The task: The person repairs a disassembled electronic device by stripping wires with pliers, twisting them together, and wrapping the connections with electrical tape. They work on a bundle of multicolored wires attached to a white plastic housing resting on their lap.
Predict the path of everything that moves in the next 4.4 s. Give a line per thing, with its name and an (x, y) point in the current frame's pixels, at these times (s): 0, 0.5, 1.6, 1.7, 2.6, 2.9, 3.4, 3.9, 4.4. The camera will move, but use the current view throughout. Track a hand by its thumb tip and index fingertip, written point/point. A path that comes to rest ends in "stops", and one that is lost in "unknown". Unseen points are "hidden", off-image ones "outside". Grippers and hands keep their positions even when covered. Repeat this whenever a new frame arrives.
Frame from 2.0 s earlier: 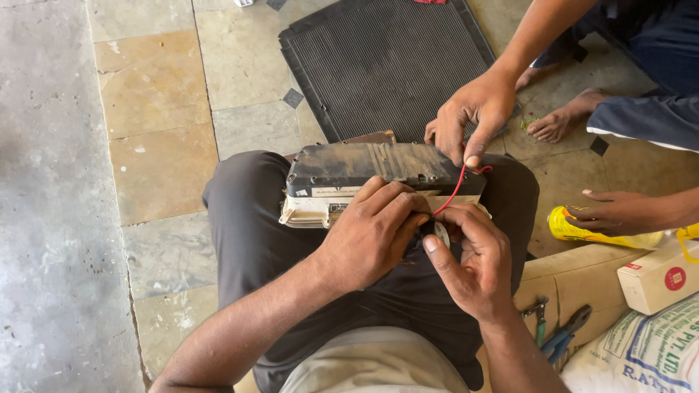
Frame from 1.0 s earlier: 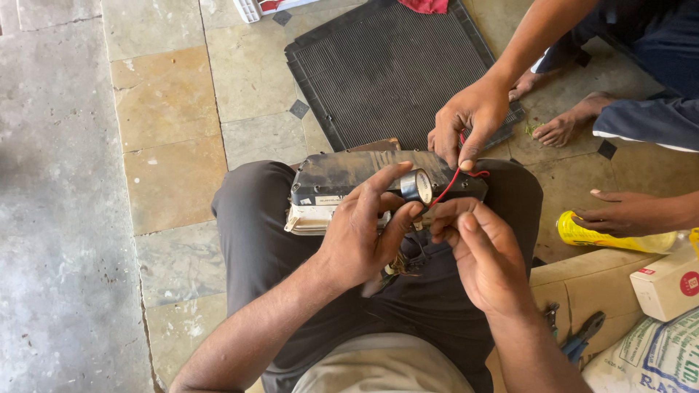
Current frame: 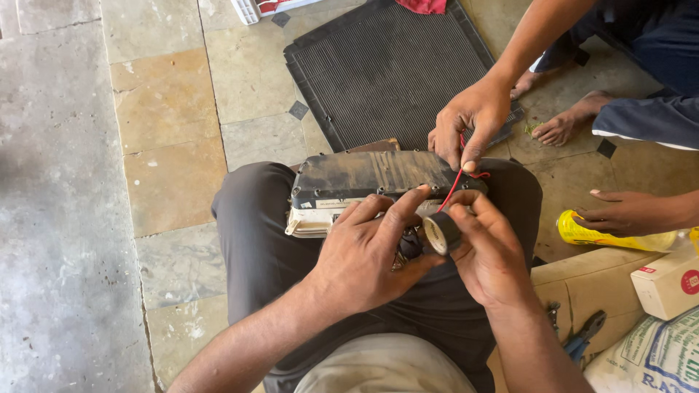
black electrical tape roll: (441, 233) (419, 206) (427, 252) (426, 253) (428, 252) (407, 216) (409, 200) (413, 196) (423, 230)
length of red wire: (454, 186) (459, 184) (460, 202) (459, 202) (451, 196) (452, 188) (461, 191) stops
multicolored wire bundle: (406, 245) (409, 258) (404, 269) (401, 269) (398, 259) (407, 262) (408, 261) (406, 260) (407, 255)
left hand: (431, 252)/(420, 186) (418, 214)/(414, 193) (419, 242)/(433, 222) (418, 240)/(429, 222) (421, 279)/(416, 227) (414, 237)/(398, 193) (427, 222)/(398, 188) (423, 216)/(419, 201) (412, 237)/(421, 215)
right hand: (467, 208)/(451, 201) (439, 219)/(437, 203) (418, 260)/(430, 233) (416, 259)/(430, 234) (451, 234)/(425, 243) (445, 215)/(426, 214) (444, 217)/(439, 207) (431, 225)/(437, 193) (419, 234)/(434, 229)

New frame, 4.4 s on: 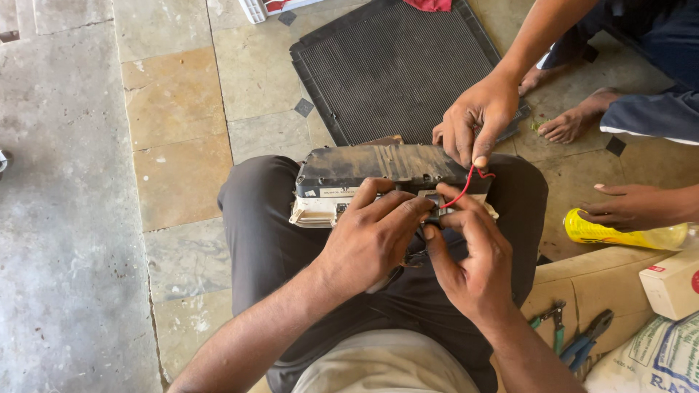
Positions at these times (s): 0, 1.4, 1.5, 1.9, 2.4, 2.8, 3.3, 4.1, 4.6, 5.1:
black electrical tape roll: (430, 222) (479, 279) (478, 274) (469, 263) (474, 282) (478, 297) (483, 317) (474, 315) (496, 339) (518, 363)
length of red wire: (467, 183) (468, 180) (465, 181) (469, 186) (469, 182) (518, 185) (500, 246) (486, 274) (502, 308) (503, 311)
multicolored wire bundle: (413, 247) (419, 222) (417, 224) (404, 235) (405, 234) (408, 241) (415, 245) (415, 243) stops
left hand: (418, 228)/(429, 206) (437, 226)/(432, 206) (441, 224)/(432, 209) (397, 199)/(411, 183) (379, 250)/(374, 227) (397, 287)/(382, 249) (418, 289)/(424, 266) (425, 302)/(427, 276) (418, 288)/(434, 275) (422, 287)/(429, 270)
right hand: (426, 226)/(441, 221) (474, 284)/(474, 266) (473, 279)/(472, 260) (477, 269)/(473, 246) (452, 217)/(452, 200) (444, 262)/(445, 248) (446, 307)/(448, 280) (442, 302)/(454, 279) (564, 327)/(579, 327) (525, 320)/(568, 322)

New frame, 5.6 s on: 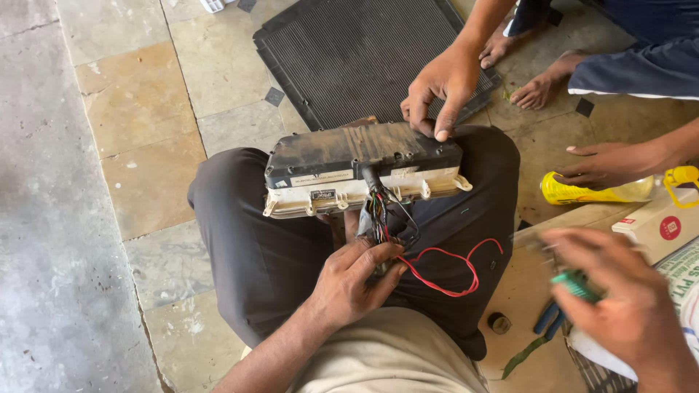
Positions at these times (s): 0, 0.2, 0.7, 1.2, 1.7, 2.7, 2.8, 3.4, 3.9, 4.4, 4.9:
length of red wire: (464, 284) (452, 299) (442, 297) (440, 303) (439, 308) (437, 312) (504, 280) hidden hidden hidden hidden
green-handled wire stripper: (568, 278) (474, 276) (450, 268) (452, 273) (454, 276) (467, 305) (542, 299) (455, 245) (432, 237) (426, 251) (424, 248)
multicolored wire bundle: (386, 218) (384, 221) (385, 221) (386, 221) (385, 222) (379, 221) (376, 216) (384, 196) (382, 199) (373, 211) (367, 220)
left hand: (403, 272)/(396, 248) (403, 277)/(395, 250) (404, 280)/(397, 254) (403, 283)/(402, 245) (401, 285)/(402, 243) (389, 266)/(384, 251) (381, 265)/(379, 247) (408, 237)/(408, 212) (395, 227)/(397, 211) (403, 248)/(383, 230) (409, 243)/(383, 229)
right hand: (564, 285)/(561, 243) (492, 294)/(455, 254) (477, 290)/(439, 251) (477, 289)/(440, 259) (477, 294)/(442, 264) (458, 325)/(456, 305) (523, 317)/(520, 295) (436, 249)/(449, 205) (412, 243)/(418, 195) (420, 275)/(403, 221) (421, 285)/(409, 228)

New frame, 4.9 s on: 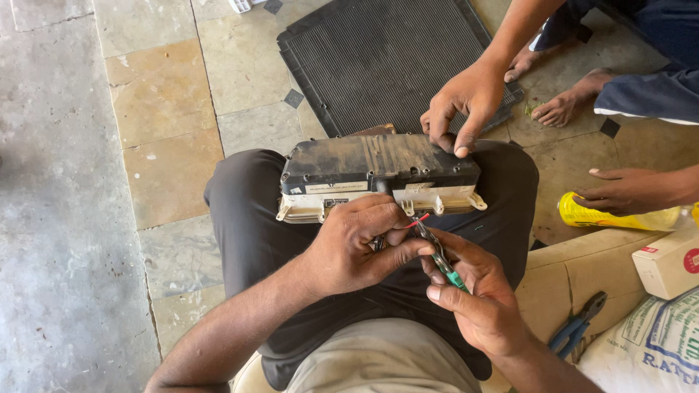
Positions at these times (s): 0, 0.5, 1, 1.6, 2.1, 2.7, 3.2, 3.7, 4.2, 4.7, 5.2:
green-handled wire stripper: (441, 260) (518, 261) (551, 291) (546, 298) stops
multicolored wire bundle: (384, 229) (393, 229) (396, 227) (395, 225) (399, 235) (396, 230) (397, 230) (400, 230) stops
left hand: (426, 254)/(400, 239) (425, 258)/(398, 244) (404, 281)/(405, 258) (385, 265)/(387, 249) (390, 272)/(376, 234) (392, 276)/(393, 263) (401, 282)/(399, 259) (402, 276)/(401, 255) (404, 284)/(403, 267) (401, 280)/(389, 267) (402, 276)/(388, 276)
right hand: (436, 297)/(425, 237) (486, 270)/(528, 227) (533, 285)/(570, 279) (406, 258)/(410, 241) (412, 278)/(415, 276) (411, 274)/(415, 266) (416, 277)/(422, 268) (424, 276)/(432, 261) (431, 276)/(446, 259) (429, 279)/(423, 269) (421, 269)/(417, 276)

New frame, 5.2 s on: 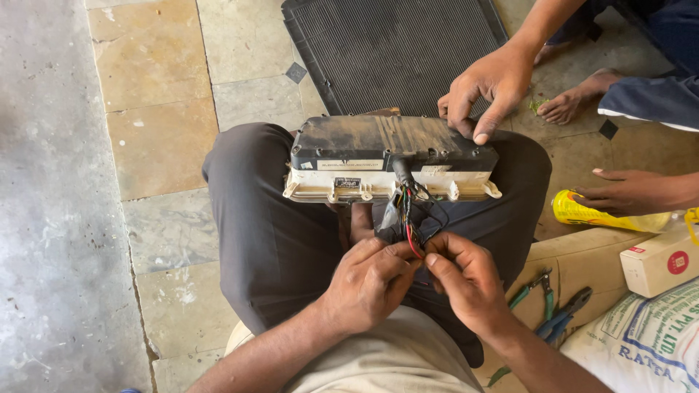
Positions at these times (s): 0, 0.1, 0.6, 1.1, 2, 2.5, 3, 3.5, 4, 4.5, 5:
blue-handled pliers: (564, 313) (564, 313) (564, 313) (564, 313) (564, 313) (564, 313) (564, 313) (564, 313) (564, 313) (587, 307) (504, 288)
left hand: (409, 263)/(399, 261) (412, 265)/(398, 260) (409, 263)/(400, 250) (411, 263)/(409, 256) (409, 258)/(404, 248) (408, 258)/(404, 248) (408, 258)/(410, 249) (406, 255)/(405, 253) (415, 258)/(420, 249) (414, 263)/(416, 255) (415, 264)/(408, 248)
right hand: (427, 256)/(422, 263) (433, 258)/(430, 256) (427, 263)/(433, 250) (434, 261)/(430, 266) (433, 259)/(439, 243) (427, 257)/(420, 275) (433, 257)/(427, 255) (423, 255)/(418, 257) (565, 306)/(587, 314) (568, 318)/(577, 334) (517, 279)/(545, 288)

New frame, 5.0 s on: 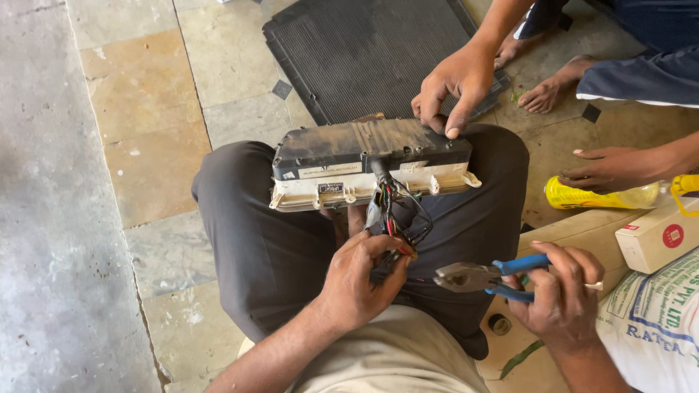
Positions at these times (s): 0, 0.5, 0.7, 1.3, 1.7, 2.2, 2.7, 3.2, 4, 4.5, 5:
blue-handled pliers: (495, 277) (479, 266) (478, 267) (471, 278) (493, 259) (477, 269) (473, 267) (480, 280) (568, 291) (531, 253) (465, 258)
left hand: (404, 262)/(394, 247) (405, 263)/(399, 246) (405, 261)/(400, 244) (402, 260)/(391, 250) (400, 268)/(385, 252) (404, 263)/(387, 245) (400, 262)/(389, 247) (406, 269)/(395, 253) (392, 267)/(362, 253) (383, 260)/(366, 241) (386, 266)/(384, 236)
right hand: (507, 268)/(535, 274) (500, 267)/(520, 261) (501, 274)/(519, 266) (503, 318)/(510, 306) (518, 289)/(509, 256) (512, 282)/(487, 260) (517, 287)/(493, 264) (520, 299)/(518, 300) (548, 301)/(552, 297) (525, 261)/(533, 247) (502, 278)/(498, 260)

